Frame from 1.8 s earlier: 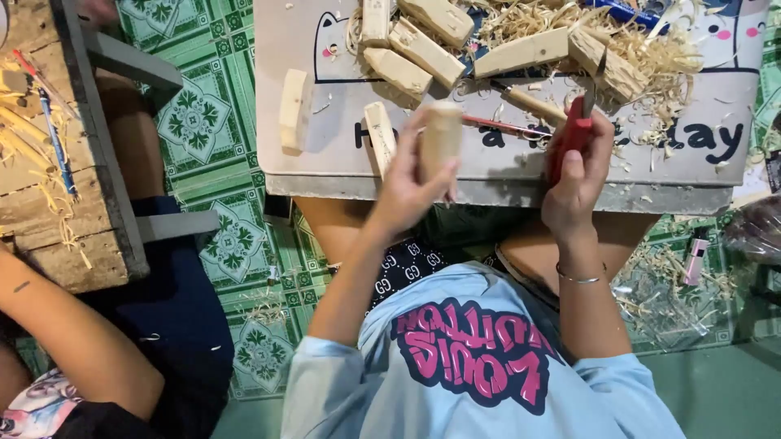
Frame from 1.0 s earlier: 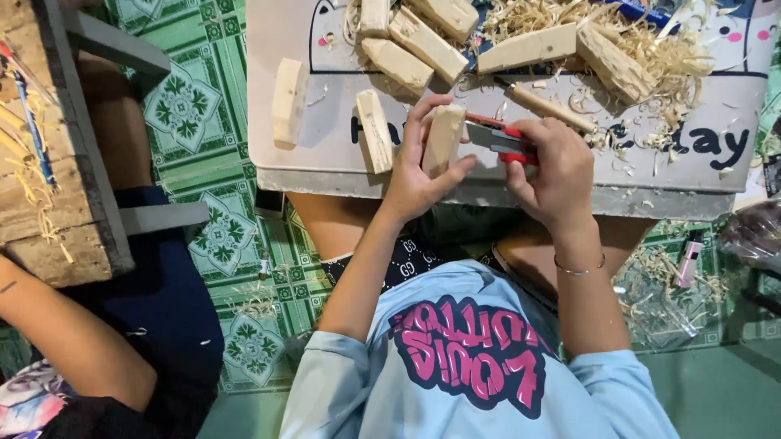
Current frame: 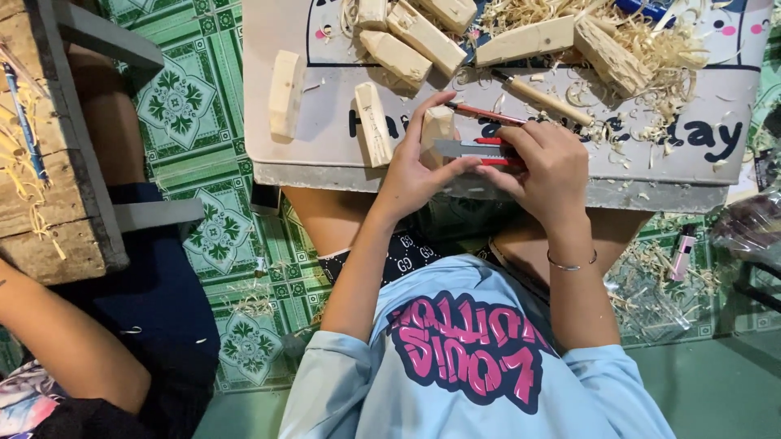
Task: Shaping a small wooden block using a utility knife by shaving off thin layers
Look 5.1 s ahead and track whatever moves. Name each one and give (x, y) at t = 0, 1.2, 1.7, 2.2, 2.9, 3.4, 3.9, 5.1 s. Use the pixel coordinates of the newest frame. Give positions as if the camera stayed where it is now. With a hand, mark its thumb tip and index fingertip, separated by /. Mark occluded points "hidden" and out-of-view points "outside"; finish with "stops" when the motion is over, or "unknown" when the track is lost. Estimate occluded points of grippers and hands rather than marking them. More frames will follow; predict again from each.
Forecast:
small pale wooden block: (436, 134) (442, 136) (445, 134) (447, 149) (437, 143) (440, 137) (441, 132) (443, 140)
red utility knife: (484, 151) (487, 152) (488, 148) (522, 116) (519, 127) (489, 149) (491, 144) (487, 151)
left hand: (483, 167)/(451, 88) (479, 160)/(460, 113) (481, 153)/(465, 116) (488, 164)/(464, 128) (472, 167)/(452, 110) (477, 160)/(458, 114) (477, 149)/(458, 108) (473, 155)/(458, 119)
right hand: (477, 163)/(499, 135) (479, 164)/(498, 134) (481, 161)/(504, 130) (498, 131)/(533, 104) (502, 148)/(526, 116) (479, 160)/(502, 132) (479, 156)/(505, 128) (476, 164)/(498, 133)

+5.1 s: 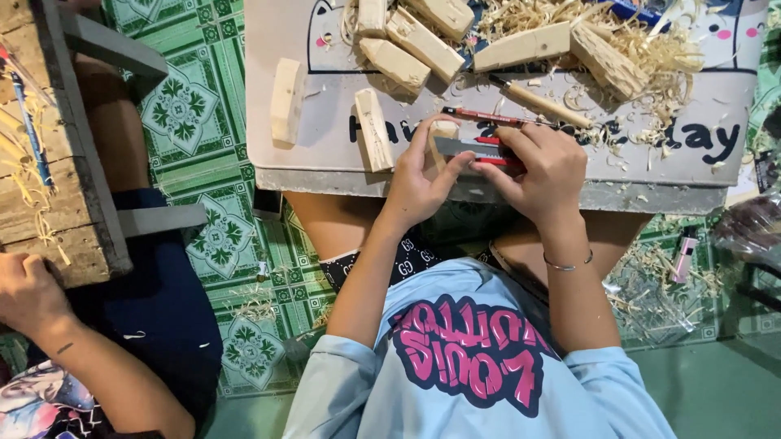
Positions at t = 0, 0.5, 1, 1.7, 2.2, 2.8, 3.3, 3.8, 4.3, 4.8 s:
red utility knife: (486, 152) (487, 151) (508, 143) (488, 153) (489, 151) (526, 122) (544, 128) (489, 146) (482, 155) (483, 154)
left hand: (472, 156)/(457, 121) (477, 154)/(460, 122) (487, 169)/(458, 122) (476, 160)/(456, 121) (478, 152)/(460, 118) (459, 157)/(431, 123) (443, 150)/(447, 111) (464, 165)/(445, 105) (478, 168)/(449, 102) (473, 161)/(450, 111)
right hand: (476, 166)/(497, 134) (475, 164)/(501, 132) (487, 159)/(512, 125) (475, 164)/(498, 139) (476, 164)/(500, 135) (503, 144)/(526, 112) (530, 152)/(537, 112) (476, 162)/(504, 131) (472, 167)/(495, 142) (471, 165)/(495, 136)

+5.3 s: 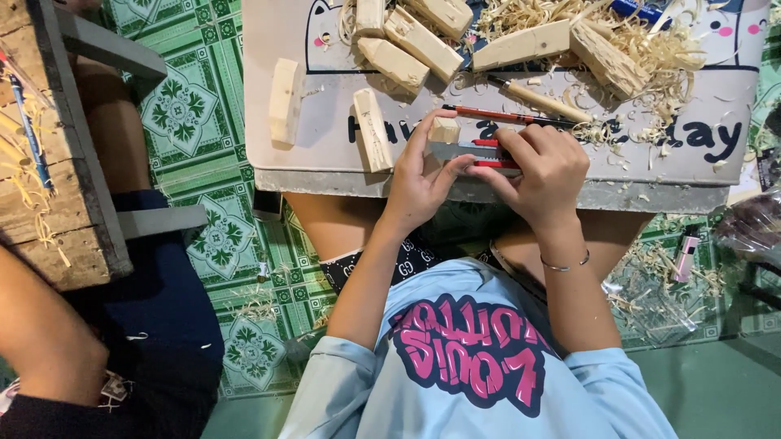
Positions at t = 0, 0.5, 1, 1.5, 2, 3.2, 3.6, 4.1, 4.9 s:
small pale wooden block: (443, 138) (452, 152) (434, 146) (434, 144) (434, 150) (427, 155) (430, 149) (432, 151) (472, 122)
red utility knife: (483, 154) (523, 107) (480, 151) (481, 151) (503, 120) (495, 134) (483, 155) (483, 159) (505, 129)
left hand: (474, 159)/(450, 112) (477, 166)/(461, 121) (466, 165)/(444, 106) (467, 162)/(450, 122) (470, 171)/(444, 122) (450, 160)/(443, 113) (452, 166)/(436, 104) (448, 171)/(443, 113) (349, 122)/(411, 84)
right hand: (471, 167)/(497, 135) (498, 127)/(530, 105) (472, 166)/(494, 135) (470, 165)/(493, 136) (486, 138)/(518, 112) (482, 154)/(509, 122) (467, 167)/(497, 144) (465, 168)/(499, 146) (486, 140)/(517, 124)

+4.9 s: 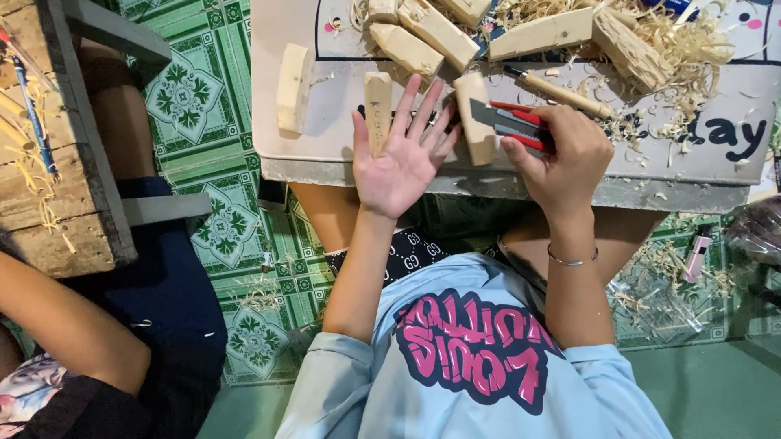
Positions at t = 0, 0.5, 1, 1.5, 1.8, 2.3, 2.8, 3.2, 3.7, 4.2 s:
small pale wooden block: (476, 118) (476, 118) (478, 103) (447, 109) (440, 114) (434, 138) (444, 142) (449, 139) (446, 147) (446, 149)
red utility knife: (515, 124) (640, 136) (613, 133) (576, 126) (566, 128) (521, 130) (519, 134) (496, 149) (519, 121) (650, 175)
left hand: (356, 114)/(420, 76) (479, 160)/(454, 99) (475, 137)/(445, 79) (450, 139)/(435, 92) (445, 145)/(434, 97) (455, 147)/(438, 87) (475, 159)/(466, 99) (466, 165)/(462, 97) (471, 167)/(455, 109) (466, 161)/(457, 124)
right hand: (496, 135)/(528, 119) (657, 166)/(617, 123) (628, 159)/(593, 122) (567, 152)/(568, 122) (555, 154)/(560, 120) (508, 153)/(532, 119) (508, 165)/(531, 124) (478, 167)/(517, 138) (501, 147)/(536, 120) (601, 162)/(627, 148)

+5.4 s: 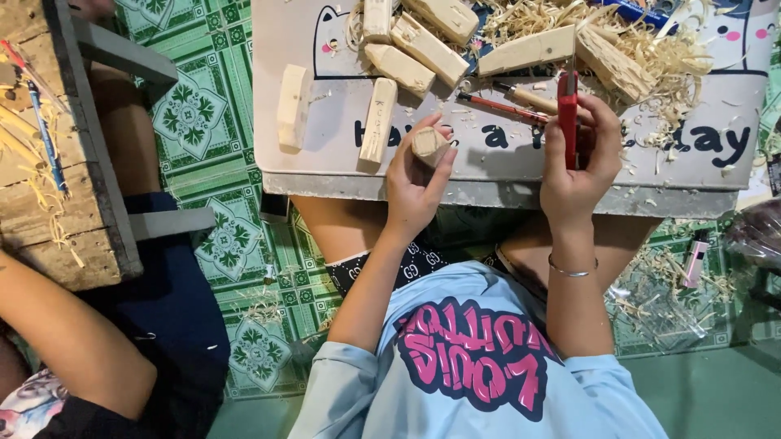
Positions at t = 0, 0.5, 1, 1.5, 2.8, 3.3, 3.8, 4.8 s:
small pale wooden block: (430, 146) (426, 155) (424, 168) (424, 173) (425, 166) (427, 165) (426, 161) (421, 160)
red utility knife: (567, 112) (575, 98) (532, 154) (463, 218) (470, 216) (470, 214) (470, 201) (541, 144)
left hand: (457, 151)/(440, 117) (420, 163)/(434, 137) (422, 185)/(436, 146) (415, 181)/(440, 158) (419, 179)/(404, 167) (423, 172)/(419, 161) (421, 165)/(422, 152) (413, 164)/(421, 147)
right hand: (548, 124)/(579, 95) (568, 124)/(586, 89) (519, 168)/(528, 137) (455, 235)/(461, 202) (459, 233)/(463, 202) (459, 231)/(466, 199) (465, 221)/(473, 191) (530, 166)/(540, 140)

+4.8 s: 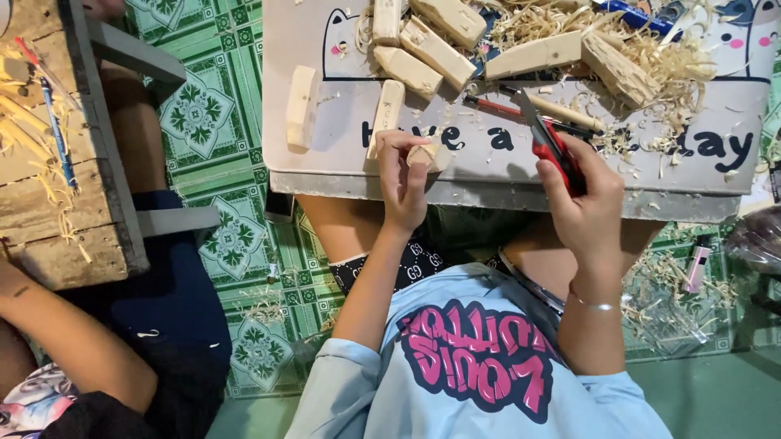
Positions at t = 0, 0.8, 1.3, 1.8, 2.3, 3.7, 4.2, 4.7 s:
red utility knife: (548, 143) (553, 140) (480, 196) (478, 205) (471, 211) (464, 205) (463, 199) (464, 195)
left hand: (421, 160)/(428, 144) (463, 162)/(424, 133) (450, 175)/(452, 142) (444, 174)/(450, 146) (416, 162)/(444, 148) (405, 156)/(446, 147) (408, 149)/(449, 148) (405, 146)/(448, 149)
right hand: (537, 165)/(547, 139) (541, 160)/(557, 134) (478, 221)/(478, 193) (472, 223)/(478, 195) (462, 229)/(475, 201) (454, 218)/(473, 191) (454, 213)/(472, 187) (455, 208)/(475, 181)

